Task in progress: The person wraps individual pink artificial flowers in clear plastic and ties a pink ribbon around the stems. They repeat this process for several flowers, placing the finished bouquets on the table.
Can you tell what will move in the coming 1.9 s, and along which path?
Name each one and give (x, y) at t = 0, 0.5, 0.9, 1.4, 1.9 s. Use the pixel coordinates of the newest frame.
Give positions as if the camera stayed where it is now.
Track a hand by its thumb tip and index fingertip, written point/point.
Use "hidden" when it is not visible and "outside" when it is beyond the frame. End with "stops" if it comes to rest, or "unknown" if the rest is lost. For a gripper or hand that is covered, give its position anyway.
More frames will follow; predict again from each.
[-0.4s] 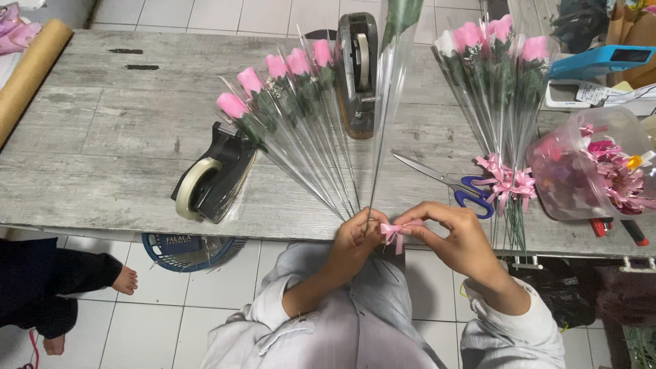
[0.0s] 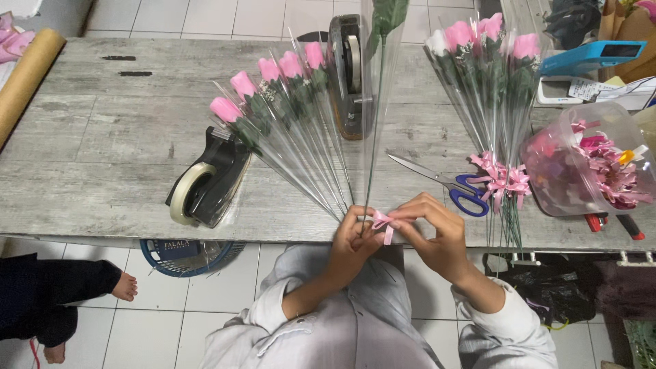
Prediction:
pink flower in clear plastic sleeve: (382, 70) (454, 69) (428, 69) (458, 118) (463, 127)
pink ribbon bow: (383, 221) (382, 236) (413, 231) (364, 239) (367, 242)
left hand: (387, 235)/(380, 214) (378, 227)/(377, 231) (363, 223)/(368, 225) (370, 234)/(375, 244) (371, 241)/(373, 248)
right hand: (388, 221)/(387, 217) (400, 241)/(389, 236) (425, 233)/(423, 225) (377, 239)/(374, 239) (381, 248)/(376, 245)

